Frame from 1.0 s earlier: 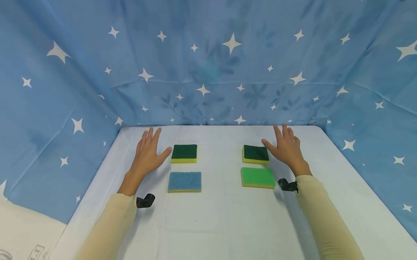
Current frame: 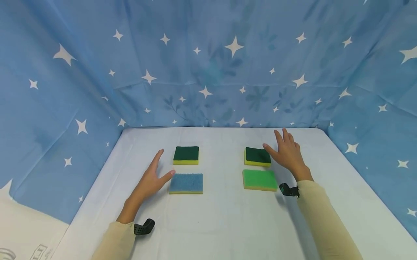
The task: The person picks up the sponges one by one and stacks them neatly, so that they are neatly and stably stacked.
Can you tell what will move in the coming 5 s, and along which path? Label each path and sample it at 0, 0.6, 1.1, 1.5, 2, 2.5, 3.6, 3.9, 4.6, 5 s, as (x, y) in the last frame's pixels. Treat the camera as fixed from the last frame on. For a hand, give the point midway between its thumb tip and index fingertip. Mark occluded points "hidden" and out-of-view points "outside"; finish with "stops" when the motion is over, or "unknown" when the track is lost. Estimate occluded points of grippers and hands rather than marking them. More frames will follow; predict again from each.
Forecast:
light green sponge: (260, 180) (260, 180) (260, 180) (260, 180) (260, 180) (260, 180) (260, 179) (260, 179) (255, 176) (247, 172)
left hand: (171, 159) (179, 175) (179, 179) stops
right hand: (274, 138) (275, 140) (276, 141) (276, 141) (275, 148) (273, 161) (269, 179) (270, 180) (266, 178) (259, 173)

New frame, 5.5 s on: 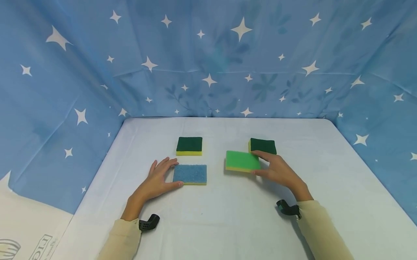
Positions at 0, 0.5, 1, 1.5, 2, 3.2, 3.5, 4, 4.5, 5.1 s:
light green sponge: (243, 161) (233, 160) (223, 161) (209, 163) (193, 166) (190, 171) stops
right hand: (255, 163) (246, 161) (234, 162) (220, 164) (204, 167) (205, 164) (218, 151) (246, 135) (264, 137) (271, 144)

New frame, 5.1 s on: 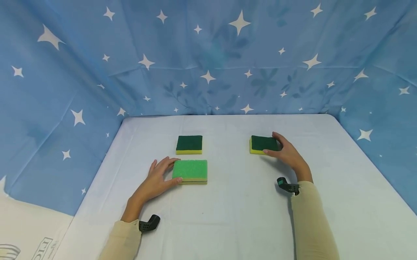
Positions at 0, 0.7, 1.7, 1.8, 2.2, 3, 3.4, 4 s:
dark green and yellow sponge: (264, 145) (264, 145) (262, 146) (260, 145) (254, 143) (243, 143) (237, 143) (224, 146)
right hand: (272, 141) (274, 143) (272, 145) (271, 145) (265, 143) (253, 143) (247, 142) (234, 145)

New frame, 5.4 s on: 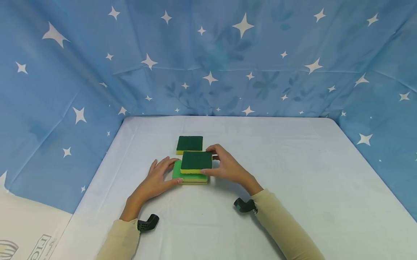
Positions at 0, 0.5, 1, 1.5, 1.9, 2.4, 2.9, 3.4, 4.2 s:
right hand: (206, 161) (203, 164) (202, 165) (201, 165) (203, 160) (212, 148) (214, 141) (211, 137) (203, 139)

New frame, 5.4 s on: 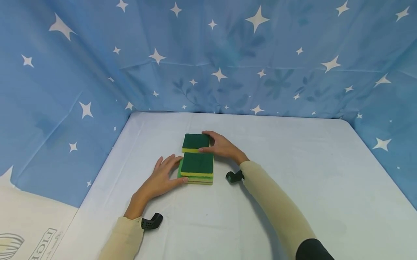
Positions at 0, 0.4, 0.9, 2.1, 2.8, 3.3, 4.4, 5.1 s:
dark green and yellow sponge: (196, 143) (196, 143) (196, 143) (200, 140) (203, 140) (204, 138) (199, 150) (198, 157)
right hand: (203, 141) (203, 142) (204, 142) (209, 140) (211, 139) (212, 136) (208, 150) (208, 157)

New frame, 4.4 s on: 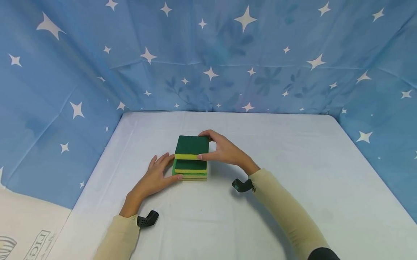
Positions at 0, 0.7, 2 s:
right hand: (201, 147) (201, 154) (199, 155)

